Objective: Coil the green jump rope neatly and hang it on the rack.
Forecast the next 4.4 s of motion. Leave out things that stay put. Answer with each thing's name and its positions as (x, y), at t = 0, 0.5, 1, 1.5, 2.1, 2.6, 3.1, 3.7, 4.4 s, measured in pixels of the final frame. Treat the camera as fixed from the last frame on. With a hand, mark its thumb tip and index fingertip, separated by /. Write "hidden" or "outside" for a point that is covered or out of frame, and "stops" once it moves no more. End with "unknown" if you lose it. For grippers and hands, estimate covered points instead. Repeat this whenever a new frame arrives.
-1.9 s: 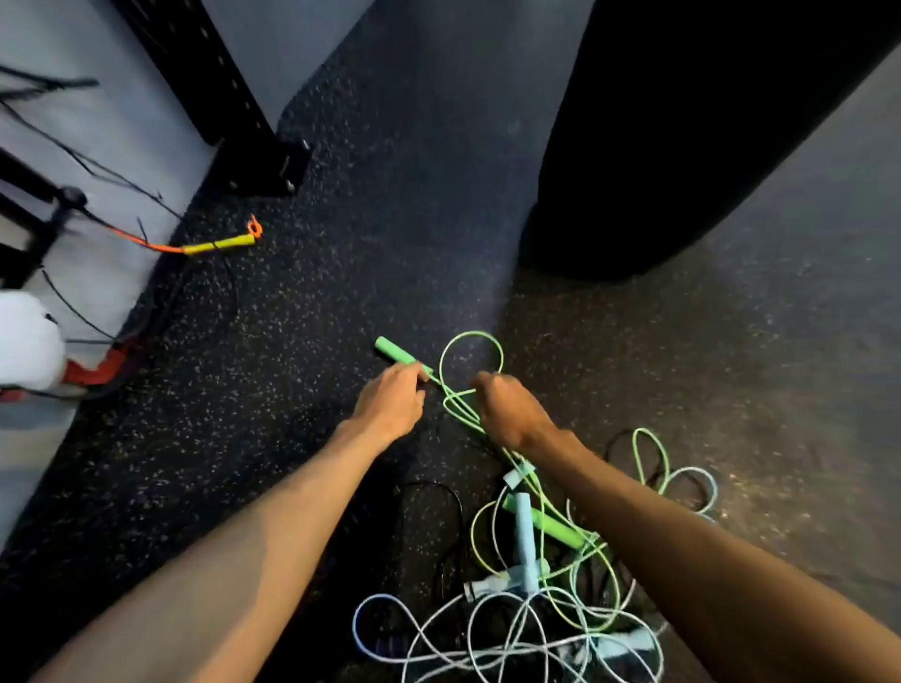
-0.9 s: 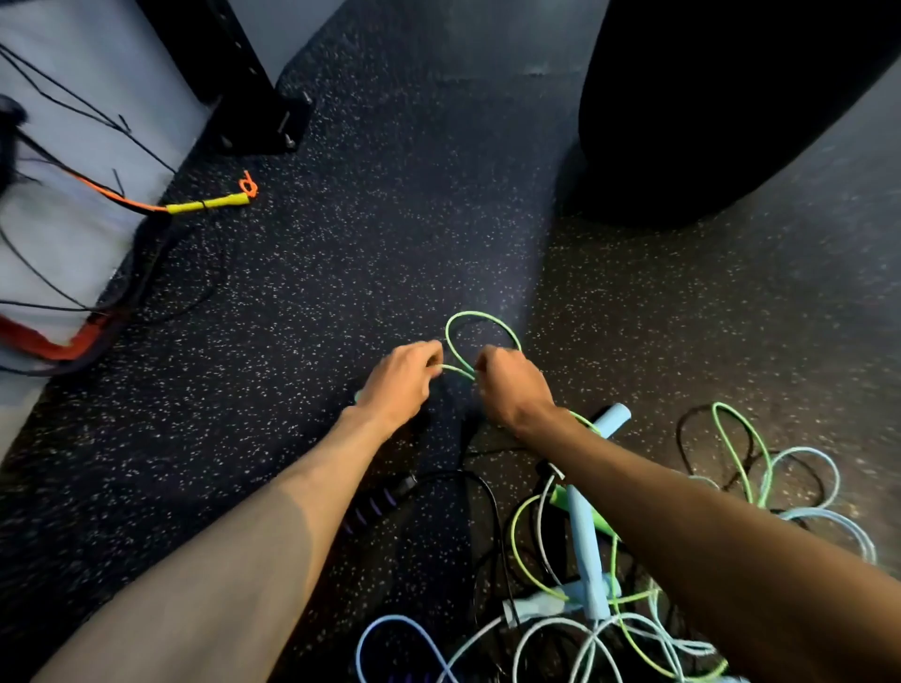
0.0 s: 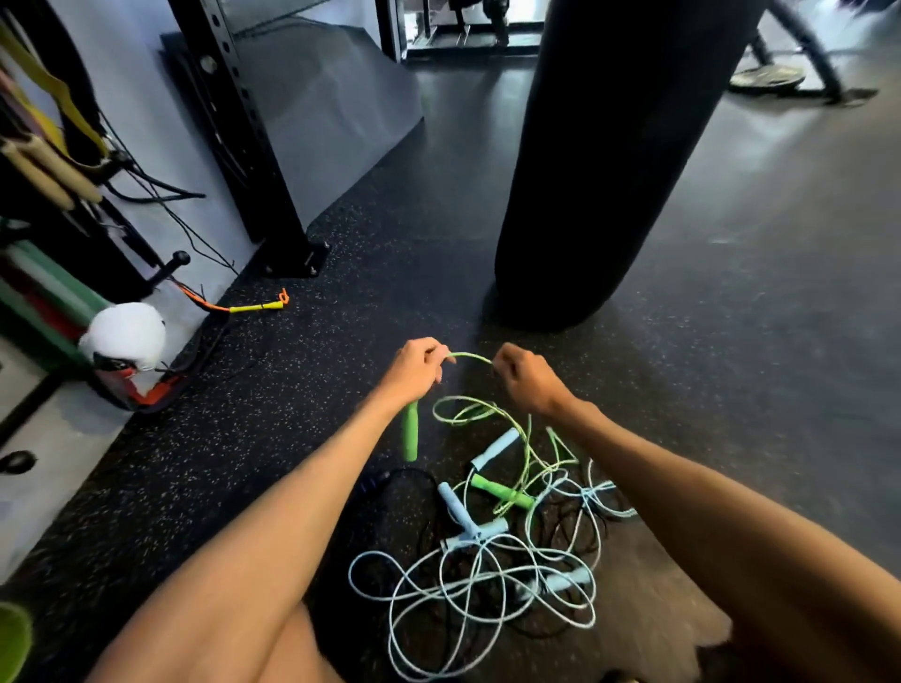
green jump rope: (467, 404) (460, 452) (490, 410) (475, 386) (484, 413) (452, 378) (447, 408) (483, 415) (444, 375)
left hand: (439, 352)/(451, 367) (479, 346)/(481, 373) (463, 320)/(483, 321) (457, 332)/(470, 346) (489, 343)/(498, 371) (413, 307)/(436, 317) (440, 326)/(451, 349) (487, 356)/(490, 390) (406, 302)/(432, 315)
right hand: (500, 364)/(498, 374) (552, 367)/(551, 363) (521, 436)/(531, 429) (504, 381)/(501, 384) (514, 342)/(525, 350) (497, 428)/(504, 419) (481, 410)/(487, 419) (502, 349)/(512, 358) (495, 429)/(499, 435)

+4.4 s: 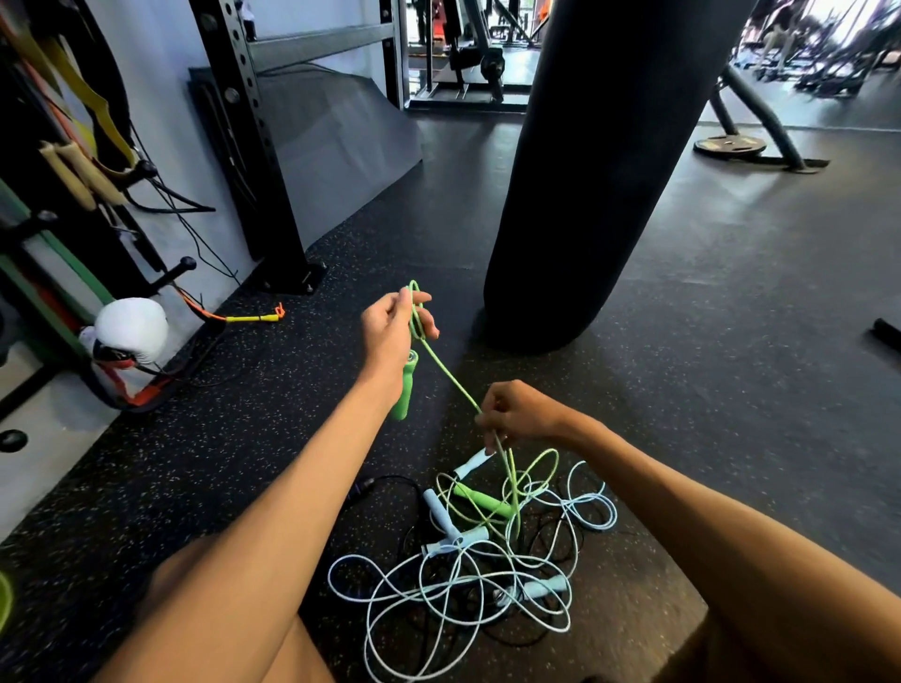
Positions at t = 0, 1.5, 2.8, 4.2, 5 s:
green jump rope: (436, 362) (436, 360) (441, 337) (429, 368) (415, 338)
left hand: (406, 293)/(429, 306) (426, 300)/(441, 315) (406, 295)/(410, 306) (414, 300)/(399, 335) (380, 297)/(394, 305)
right hand: (480, 415)/(484, 421) (468, 402)/(475, 399) (490, 393)/(501, 388) (528, 339)/(535, 387) (509, 405)/(509, 412)

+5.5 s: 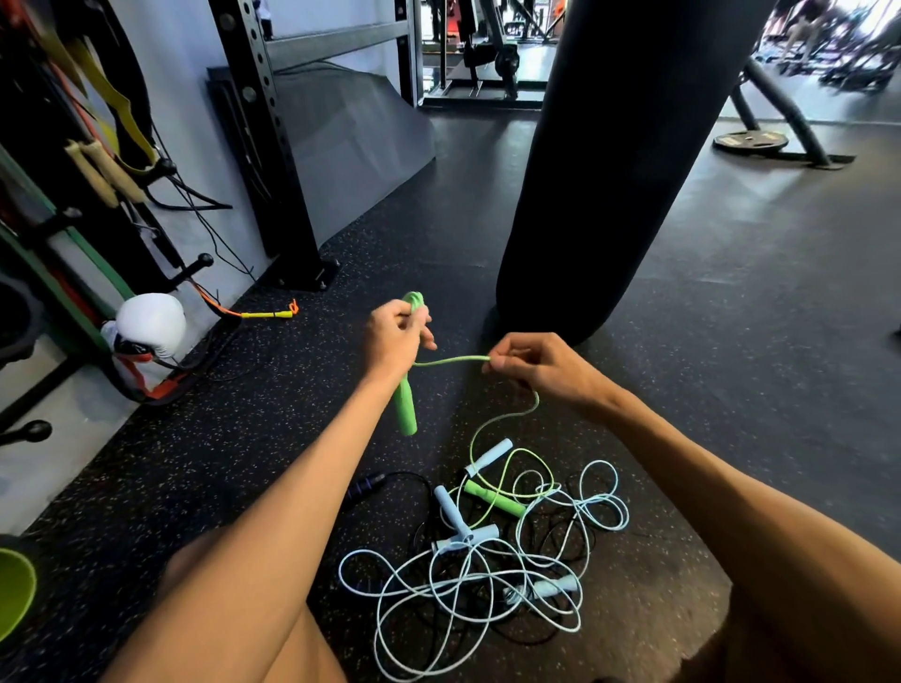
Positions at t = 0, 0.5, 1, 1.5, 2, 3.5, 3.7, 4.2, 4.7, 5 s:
green jump rope: (420, 363) (486, 382) (450, 332) (455, 370) (486, 386) (473, 372) (488, 385) (489, 380) (458, 330) (467, 332)
left hand: (419, 312)/(424, 324) (478, 324)/(480, 353) (424, 292)/(447, 293) (455, 327)/(459, 343) (490, 329)/(481, 365) (478, 339)/(490, 360) (495, 339)/(500, 370) (485, 329)/(478, 352) (447, 297)/(460, 304) (470, 312)/(469, 316)
right hand: (491, 361)/(491, 371) (523, 325)/(522, 341) (499, 403)/(508, 425) (478, 379)/(475, 387) (510, 336)/(520, 338) (513, 335)/(511, 350) (524, 332)/(525, 340) (517, 346)/(522, 356) (505, 412)/(503, 405) (493, 403)/(490, 400)

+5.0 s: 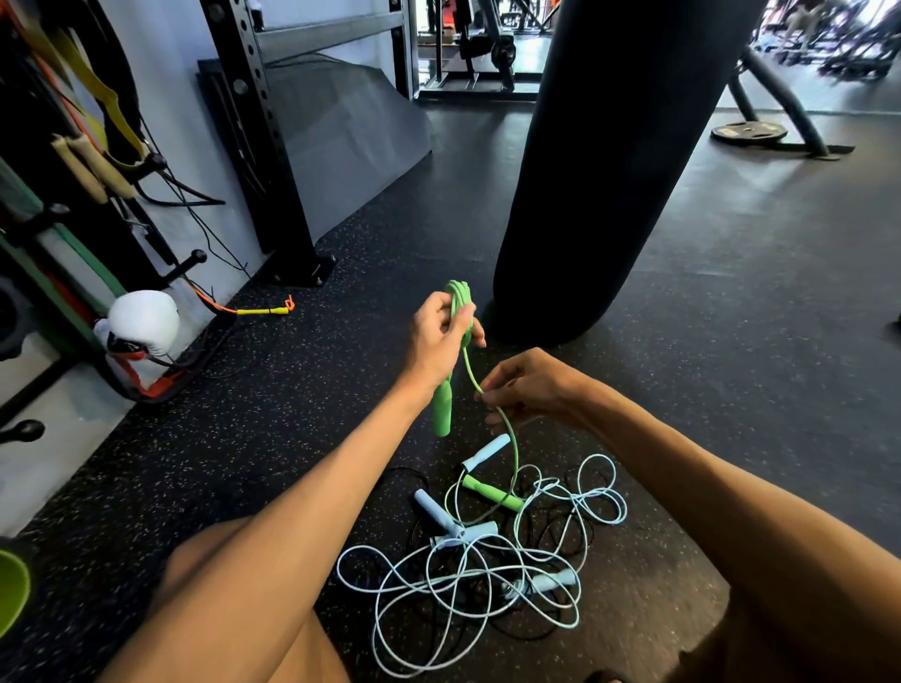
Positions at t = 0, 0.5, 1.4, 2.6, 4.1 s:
green jump rope: (462, 327) (473, 324) (492, 379) (472, 333) (463, 336)
left hand: (465, 306)/(464, 310) (481, 325)/(474, 331) (497, 332)/(487, 365) (443, 286)/(460, 308) (464, 329)/(462, 343)
right hand: (489, 399)/(486, 395) (493, 396)/(488, 396) (526, 325)/(523, 337) (502, 359)/(501, 376) (493, 343)/(490, 361)

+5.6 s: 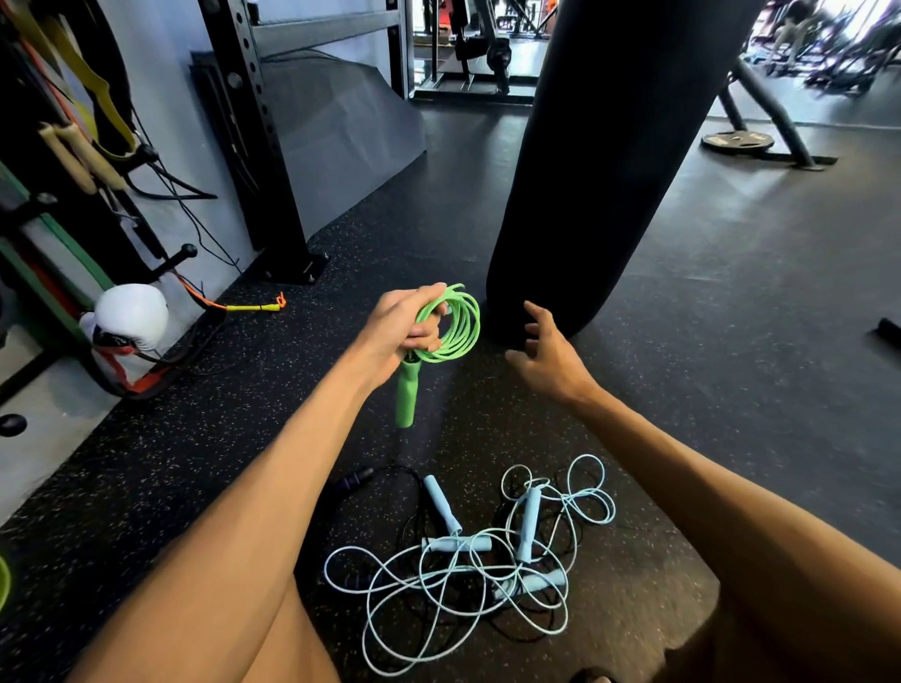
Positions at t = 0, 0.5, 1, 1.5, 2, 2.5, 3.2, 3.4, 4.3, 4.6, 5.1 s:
green jump rope: (448, 332) (472, 341) (424, 313) (439, 314) (433, 321) (449, 333) (472, 353) (467, 334) (437, 322) (429, 296) (469, 366)
left hand: (444, 287)/(444, 314) (459, 292)/(463, 314) (416, 274)/(421, 282) (438, 298)/(434, 299) (432, 292)/(434, 296) (458, 301)/(468, 309) (470, 307)/(468, 332) (457, 289)/(460, 311) (430, 283)/(441, 287) (440, 295)/(435, 302) (482, 332)/(479, 364)
right hand: (507, 355)/(528, 304) (485, 370)/(487, 381) (475, 421)/(481, 414) (471, 380)/(476, 396) (534, 380)/(528, 392) (503, 374)/(502, 371) (494, 362)/(493, 347) (485, 379)/(487, 378) (476, 411)/(485, 418) (471, 389)/(475, 393) (498, 333)/(503, 335)

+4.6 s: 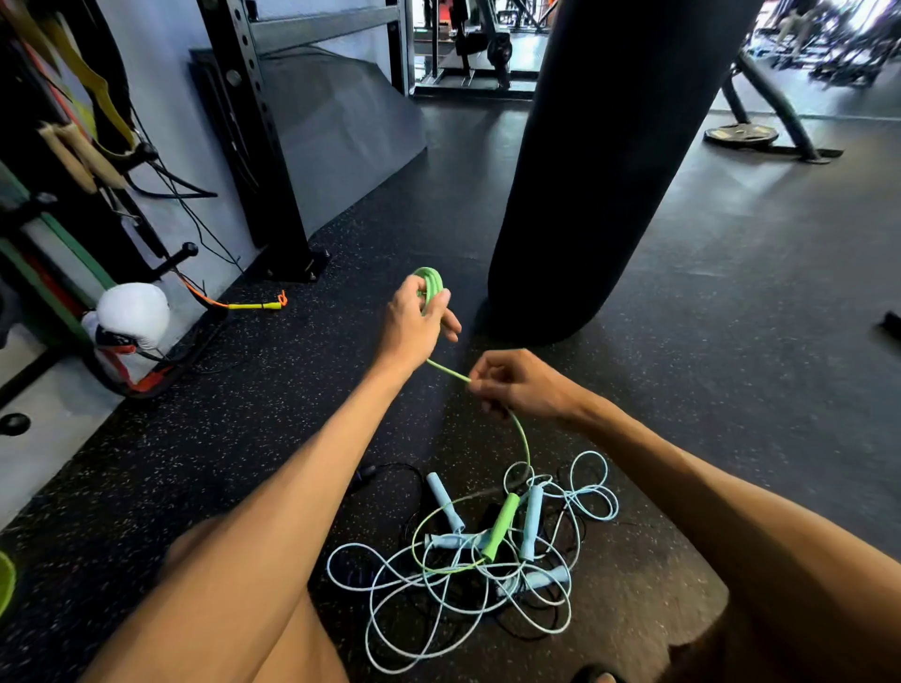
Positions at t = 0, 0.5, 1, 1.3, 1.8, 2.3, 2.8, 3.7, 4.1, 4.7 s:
green jump rope: (429, 293) (470, 362) (478, 340) (451, 313) (425, 287) (471, 354) (484, 334) (437, 295) (471, 349) (490, 361)
left hand: (441, 292)/(436, 298) (483, 328)/(480, 361) (467, 292)/(471, 316) (432, 273)/(442, 282) (435, 294)/(434, 300) (484, 326)/(485, 355) (468, 283)/(478, 313) (450, 305)/(444, 308) (485, 335)/(483, 355) (489, 314)/(496, 339)
right hand: (472, 386)/(476, 390) (499, 330)/(504, 331) (511, 330)/(509, 335) (489, 390)/(492, 389) (479, 379)/(483, 379) (514, 319)/(520, 326) (518, 331)/(519, 335) (483, 386)/(488, 396) (505, 336)/(505, 349) (518, 317)/(524, 342)

